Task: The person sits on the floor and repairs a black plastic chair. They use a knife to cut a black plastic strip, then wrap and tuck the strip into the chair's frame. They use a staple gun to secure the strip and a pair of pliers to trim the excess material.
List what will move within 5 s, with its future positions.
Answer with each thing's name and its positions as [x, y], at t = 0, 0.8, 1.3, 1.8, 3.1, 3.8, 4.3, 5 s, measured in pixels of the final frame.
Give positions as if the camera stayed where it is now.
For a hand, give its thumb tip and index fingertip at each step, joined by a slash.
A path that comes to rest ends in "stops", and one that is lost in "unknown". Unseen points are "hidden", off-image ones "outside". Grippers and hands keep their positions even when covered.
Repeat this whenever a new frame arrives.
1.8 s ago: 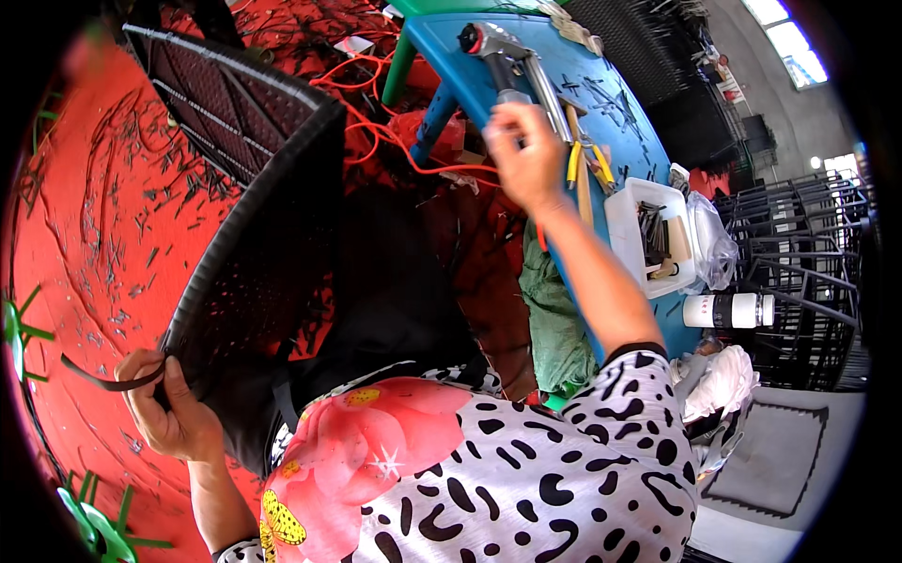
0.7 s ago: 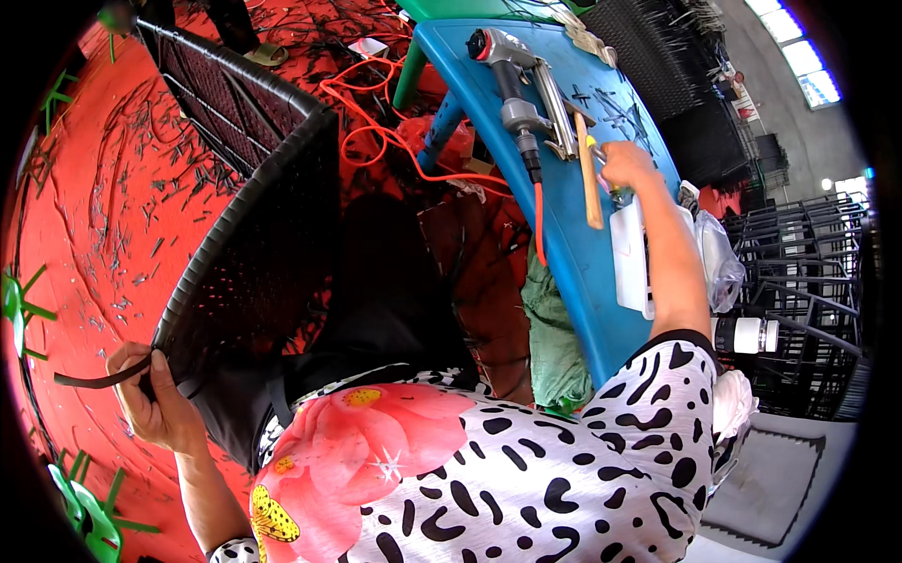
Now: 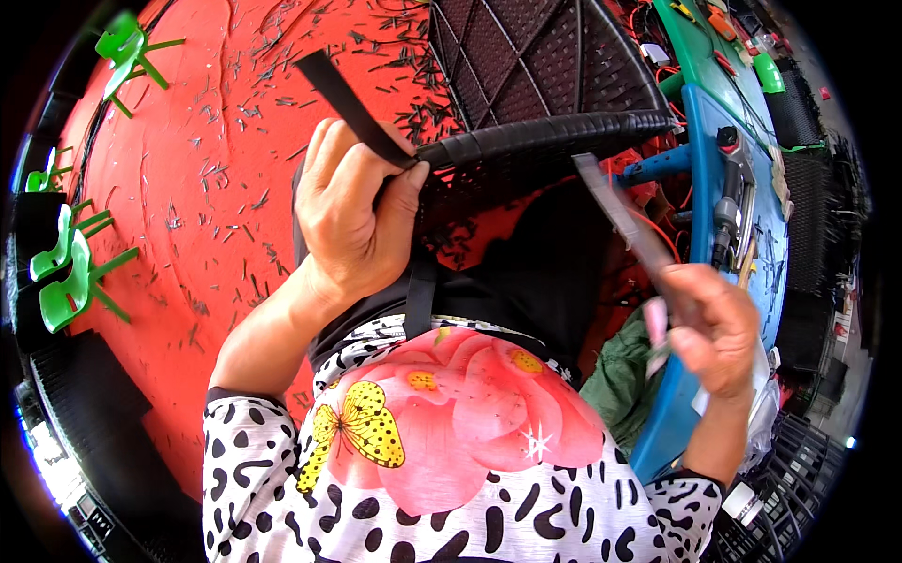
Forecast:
pointed metal knife tool: [637, 236] [567, 233] [570, 228] [506, 248] [473, 225] [469, 235] [743, 241] hidden
black plastic strip: [355, 113] [370, 115] [381, 115] [382, 120] [368, 93] [371, 98] [367, 101] [367, 30]
black woven chair: [536, 113] [522, 105] [518, 104] [517, 98] [531, 82] [539, 80] [531, 81] outside
left hand: [412, 170]/[403, 168] [414, 159]/[408, 154] [420, 160]/[416, 151] [418, 156]/[409, 150] [408, 128]/[406, 123] [408, 130]/[406, 121] [405, 130]/[402, 123] [412, 132]/[397, 129]
right hand: [678, 337]/[668, 273] [641, 311]/[594, 247] [651, 308]/[600, 241] [526, 329]/[522, 257] [481, 298]/[470, 253] [464, 296]/[454, 251] [728, 282]/[739, 248] [438, 70]/[391, 48]

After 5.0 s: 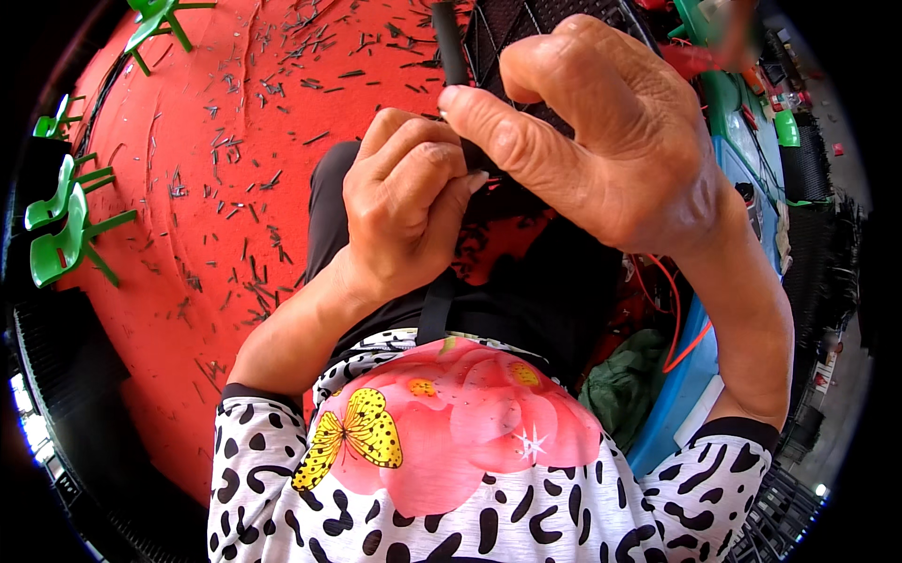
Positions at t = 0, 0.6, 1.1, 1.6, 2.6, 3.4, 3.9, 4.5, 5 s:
black plastic strip: [452, 59] [476, 135] [470, 134] [472, 146] [503, 217] [551, 212] [563, 203] [568, 165] [554, 175]
black woven chair: [514, 28] [538, 156] [529, 158] [618, 81] [610, 148] [611, 151] [604, 148] [589, 125] [578, 135]
left hand: [470, 172]/[461, 170] [473, 178]/[461, 173] [472, 176]/[459, 172] [467, 174]/[458, 170] [491, 149]/[485, 147] [507, 133]/[491, 129] [489, 161]/[494, 145] [488, 160]/[491, 148] [485, 169]/[486, 153]
right hand: [520, 125]/[490, 97] [501, 123]/[491, 102] unknown

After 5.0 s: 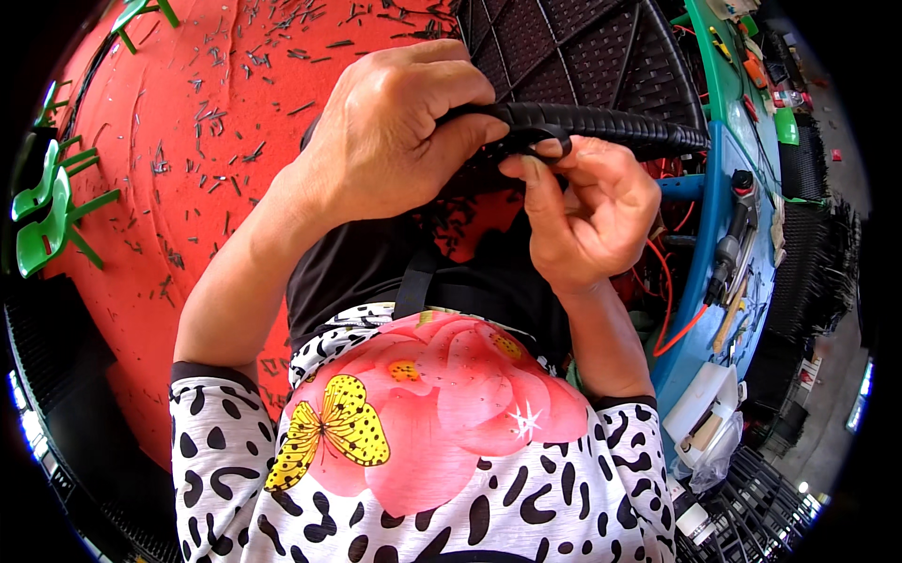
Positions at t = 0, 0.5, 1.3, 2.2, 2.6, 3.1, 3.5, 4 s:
black plastic strip: [550, 134] [530, 137] [516, 145] [509, 162] [506, 159] [508, 153] [497, 147] [487, 146]
black woven chair: [578, 91] [572, 90] [546, 97] [566, 22] [554, 12] [552, 49] [554, 51] [542, 44]
left hand: [473, 124]/[475, 106] [447, 145]/[474, 106] [456, 146]/[460, 104] [451, 149]/[440, 131] [452, 153]/[441, 130] [451, 155]/[459, 113] [458, 153]/[458, 112] [458, 160]/[463, 118]
right hand: [517, 166]/[549, 151] [500, 148]/[526, 151] [609, 85]/[602, 29] [511, 151]/[471, 121] [519, 152]/[464, 124] [512, 194]/[498, 109] [525, 174]/[524, 164] [521, 180]/[528, 155]

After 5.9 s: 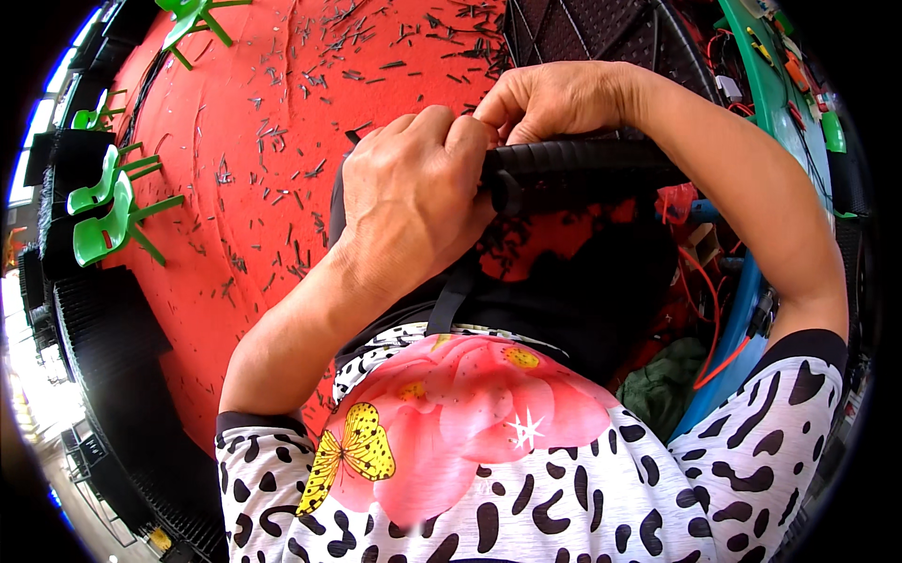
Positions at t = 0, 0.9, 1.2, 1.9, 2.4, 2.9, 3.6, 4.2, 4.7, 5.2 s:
black plastic strip: [507, 190] [495, 165] [492, 159] [495, 154] [490, 158] [510, 166] [505, 153] [533, 149] [529, 146] [521, 154]
black woven chair: [592, 152] [590, 147] [590, 155] [585, 166] [585, 173] [594, 185] [600, 64] [572, 53] [617, 63] [635, 81]
left hand: [476, 168]/[458, 158] [486, 187]/[484, 150] [483, 185]/[479, 153] [455, 174]/[480, 157] [468, 174]/[482, 161] [499, 174]/[482, 178] [460, 206]/[466, 165] [450, 218]/[480, 155] [469, 177]/[475, 172] [475, 178]/[476, 175]
right hand: [509, 177]/[485, 172] [503, 99]/[499, 98] [495, 153]/[470, 157] [506, 145]/[517, 137] [495, 147]/[496, 140] [488, 130]/[476, 103] [499, 123]/[485, 110] [521, 104]/[504, 88] [514, 100]/[505, 82] [505, 96]/[499, 76]

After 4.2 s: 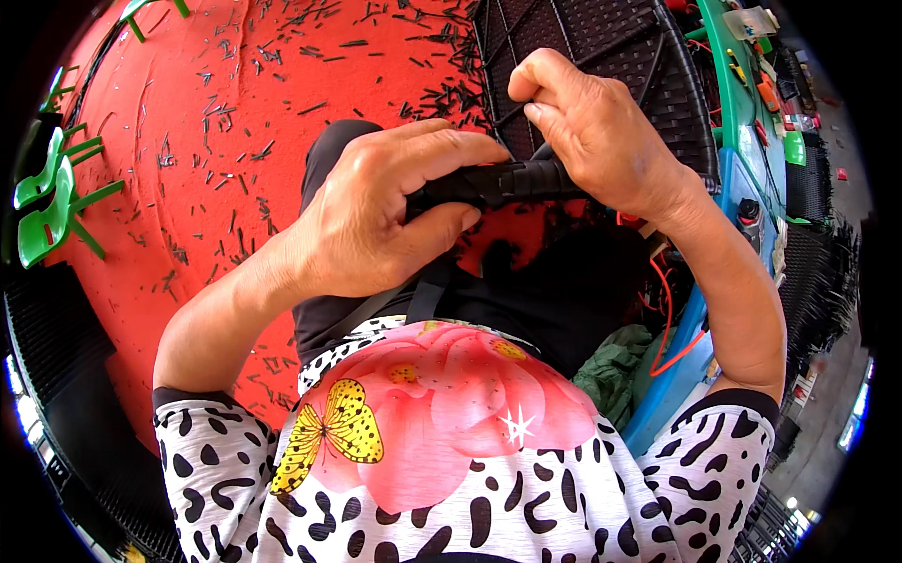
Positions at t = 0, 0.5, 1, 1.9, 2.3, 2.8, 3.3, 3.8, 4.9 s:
black plastic strip: [541, 152] [537, 148] [529, 156] [532, 159] [517, 159] [536, 149] [546, 160] [539, 146] [515, 145]
black woven chair: [613, 70] [639, 83] [648, 100] [652, 115] [634, 82] [591, 65] [537, 97] [616, 74] [589, 182]
left hand: [456, 219]/[496, 155] [479, 177]/[475, 168] [486, 178]/[474, 171] [528, 181]/[489, 193] [486, 199]/[490, 171] [479, 207]/[500, 161] [469, 220]/[496, 166] [468, 205]/[491, 162] [453, 194]/[491, 105]
right hand: [535, 104]/[520, 86] [529, 99]/[522, 79] [524, 95]/[518, 72] [521, 112]/[514, 86] [511, 133]/[517, 109] [524, 175]/[545, 157] [549, 193]/[542, 166] [538, 170]/[539, 164] [527, 119]/[519, 109]

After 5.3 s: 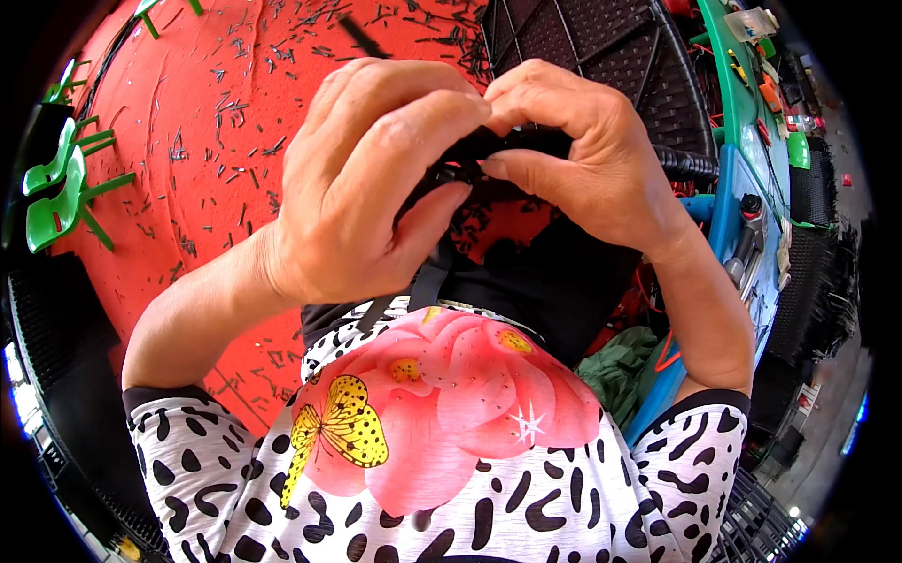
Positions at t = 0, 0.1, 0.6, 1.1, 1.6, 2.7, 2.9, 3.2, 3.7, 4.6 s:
black plastic strip: [482, 144] [504, 132] [608, 149] [578, 198] [505, 99] [508, 104] [505, 111] [502, 110] [517, 114] [504, 125]
black woven chair: [599, 63] [596, 55] [586, 88] [581, 99] [540, 137] [561, 142] [557, 143] [552, 143] [551, 144] [556, 155]
left hand: [444, 171]/[479, 90] [462, 224]/[498, 191] [490, 164]/[519, 127] [492, 157]/[506, 123] [507, 161]/[497, 138] [493, 167]/[488, 91] [489, 169]/[478, 89] [494, 168]/[466, 57] [497, 170]/[496, 87] [497, 153]/[488, 88]
right hand: [490, 164]/[492, 128] [505, 156]/[513, 129] [570, 161]/[567, 153] [536, 242]/[540, 238] [501, 69]/[508, 69] [512, 73]/[495, 65] [509, 85]/[492, 77] [504, 91]/[492, 82] [512, 105]/[510, 92] [503, 105]/[491, 100]

